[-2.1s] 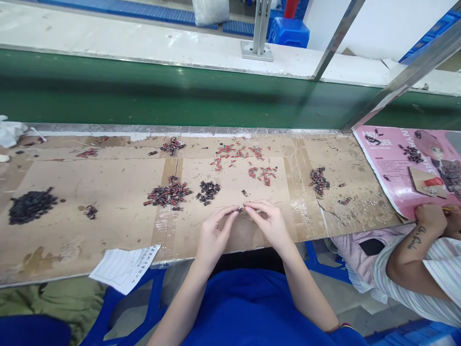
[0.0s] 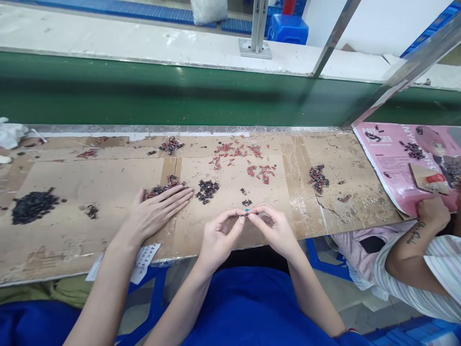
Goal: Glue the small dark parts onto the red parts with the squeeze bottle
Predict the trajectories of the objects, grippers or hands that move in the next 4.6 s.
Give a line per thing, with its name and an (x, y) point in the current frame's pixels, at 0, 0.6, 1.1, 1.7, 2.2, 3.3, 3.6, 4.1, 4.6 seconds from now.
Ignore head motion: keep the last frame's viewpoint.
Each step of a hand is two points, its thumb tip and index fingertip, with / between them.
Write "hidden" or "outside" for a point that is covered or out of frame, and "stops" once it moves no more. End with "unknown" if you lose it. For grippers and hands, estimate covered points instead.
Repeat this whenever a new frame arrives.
clear squeeze bottle with teal tip: hidden hidden (267, 215) (288, 207) (262, 209) (258, 209) (260, 209) (270, 215) (270, 215)
small dark part: (243, 190) (243, 190) (243, 191) (237, 210) (233, 210) (234, 211) (233, 211) (233, 211) (227, 208)
right hand: (248, 215)/(244, 218) (262, 209)/(257, 210) (268, 215)/(272, 198) (282, 210)/(281, 205) (255, 207)/(257, 208) (253, 207)/(253, 209) (254, 206)/(254, 209) (275, 203)/(278, 198) (268, 176)/(269, 179)

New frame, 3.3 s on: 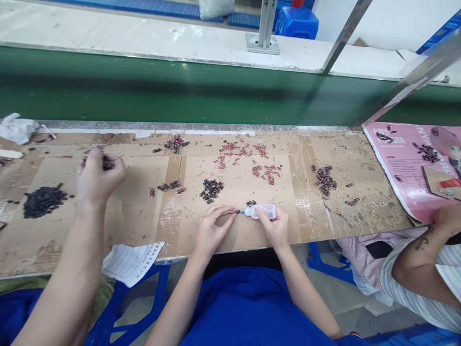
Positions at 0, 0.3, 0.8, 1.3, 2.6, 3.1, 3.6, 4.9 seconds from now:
clear squeeze bottle with teal tip: (263, 211) (265, 211) (275, 219) (275, 218) (275, 218) (275, 218) (275, 218) (267, 211)
small dark part: (238, 211) (237, 211) (237, 212) (231, 209) (248, 217) (253, 220) hidden hidden
small red part: hidden hidden hidden (275, 175) (251, 215) (254, 218) hidden hidden
small dark part: hidden hidden hidden hidden hidden hidden (248, 204) (238, 214)
left hand: (234, 215)/(236, 211) (234, 214)/(236, 211) (233, 213)/(234, 213) (229, 212)/(230, 209) (251, 222)/(250, 218) (146, 171)/(173, 180) (161, 182)/(157, 195) (235, 215)/(235, 213)
right hand: (258, 209)/(257, 211) (259, 207)/(259, 211) (280, 206)/(283, 200) (274, 177)/(274, 180) (251, 218)/(248, 218) (256, 220)/(252, 214) (291, 206)/(298, 190) (259, 208)/(260, 211)

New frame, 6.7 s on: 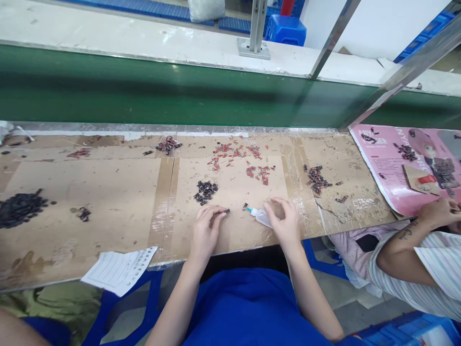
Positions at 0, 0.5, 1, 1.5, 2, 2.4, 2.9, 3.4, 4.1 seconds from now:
clear squeeze bottle with teal tip: (263, 217) (264, 221) (264, 221) (264, 221) (264, 221) (264, 221) (264, 221) (266, 224) (274, 209)
small dark part: (227, 210) (233, 215) (242, 217) (246, 225) (247, 221) (249, 221) hidden hidden hidden
small red part: hidden (270, 176) (251, 217) (249, 225) (250, 221) (251, 221) hidden hidden hidden
left hand: (224, 213)/(226, 213) (231, 220)/(233, 216) (239, 219)/(244, 217) (244, 227)/(247, 226) (250, 224)/(250, 223) (250, 224)/(252, 223) (232, 211)/(234, 200) (240, 204)/(249, 202) (237, 213)/(240, 213)
right hand: (266, 205)/(270, 202) (268, 179)/(267, 178) (257, 215)/(250, 219) (260, 229)/(245, 230) (255, 226)/(246, 231) (252, 222)/(248, 222) (298, 193)/(298, 188) (260, 226)/(261, 216) (266, 207)/(267, 210)

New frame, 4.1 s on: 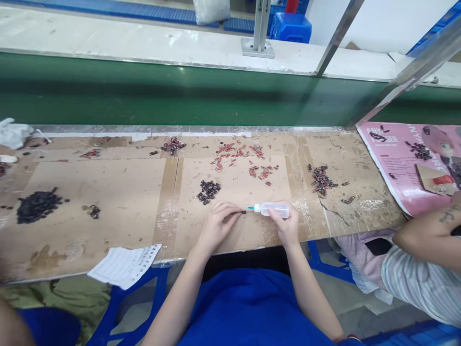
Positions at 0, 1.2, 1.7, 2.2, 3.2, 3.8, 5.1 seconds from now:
clear squeeze bottle with teal tip: (274, 210) (269, 208) (273, 207) (262, 211) stops
small dark part: (243, 211) (242, 209) (243, 210) (229, 207) (245, 210) (247, 214) (249, 214)
small red part: hidden hidden hidden (268, 183) (248, 209) (249, 213) (252, 215)
left hand: (240, 213)/(242, 213) (239, 213)/(241, 209) (240, 213)/(242, 208) (221, 208)/(228, 209) (242, 214)/(246, 211) (244, 219)/(247, 215) (252, 216)/(251, 215)
right hand: (268, 207)/(269, 210) (265, 208)/(270, 215) (268, 206)/(271, 212) (271, 186)/(268, 187) (251, 213)/(250, 211) (253, 217)/(244, 217) (255, 218)/(254, 208)

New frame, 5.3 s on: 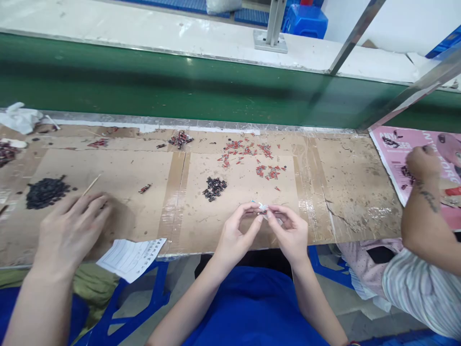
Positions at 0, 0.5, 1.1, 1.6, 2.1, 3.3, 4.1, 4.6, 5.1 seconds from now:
clear squeeze bottle with teal tip: (269, 212) (269, 212) (270, 214) (285, 212) (293, 211) (277, 206) (284, 207) stops
small dark part: hidden (119, 195) (118, 201) (213, 209) (248, 211) (249, 210) (249, 209) (247, 208) (245, 206)
left hand: (260, 217)/(259, 209) (179, 197)/(180, 192) (127, 195)/(131, 198) (210, 213)/(214, 211) (243, 211)/(247, 211) (245, 212)/(247, 208) (245, 211)/(248, 207) (242, 209)/(244, 209) (244, 208)/(244, 206)
right hand: (267, 212)/(267, 209) (289, 206)/(289, 199) (268, 218)/(271, 209) (284, 210)/(282, 209) (292, 205)/(288, 207) (272, 202)/(272, 207) (277, 202)/(276, 203) (274, 188)/(272, 189) (266, 186)/(262, 184)

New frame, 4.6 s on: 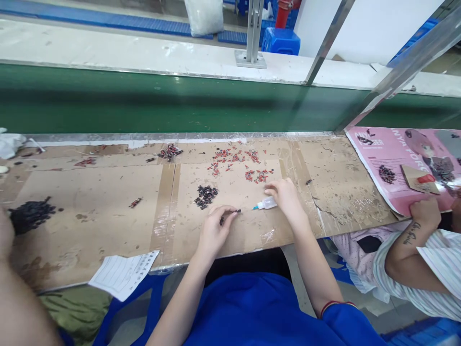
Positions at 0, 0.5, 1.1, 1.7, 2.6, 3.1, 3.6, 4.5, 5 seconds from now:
clear squeeze bottle with teal tip: (268, 203) (268, 203) (268, 203) (268, 203) (271, 202) (276, 207) (262, 211) (260, 212) (267, 209)
small red part: hidden (255, 184) (243, 207) (245, 213) hidden hidden hidden hidden hidden
small dark part: hidden hidden hidden hidden (222, 215) (235, 215) stops
left hand: (235, 213)/(236, 213) (236, 211)/(236, 209) (241, 215)/(242, 211) (244, 219)/(244, 216) (220, 216)/(227, 213) (233, 217)/(236, 216) stops
right hand: (264, 190)/(263, 191) (255, 188)/(251, 186) (244, 209)/(242, 209) (245, 217)/(243, 210) (265, 206)/(269, 197) (270, 205)/(269, 203) (255, 209)/(257, 213) (253, 209)/(255, 213) (262, 206)/(264, 208)

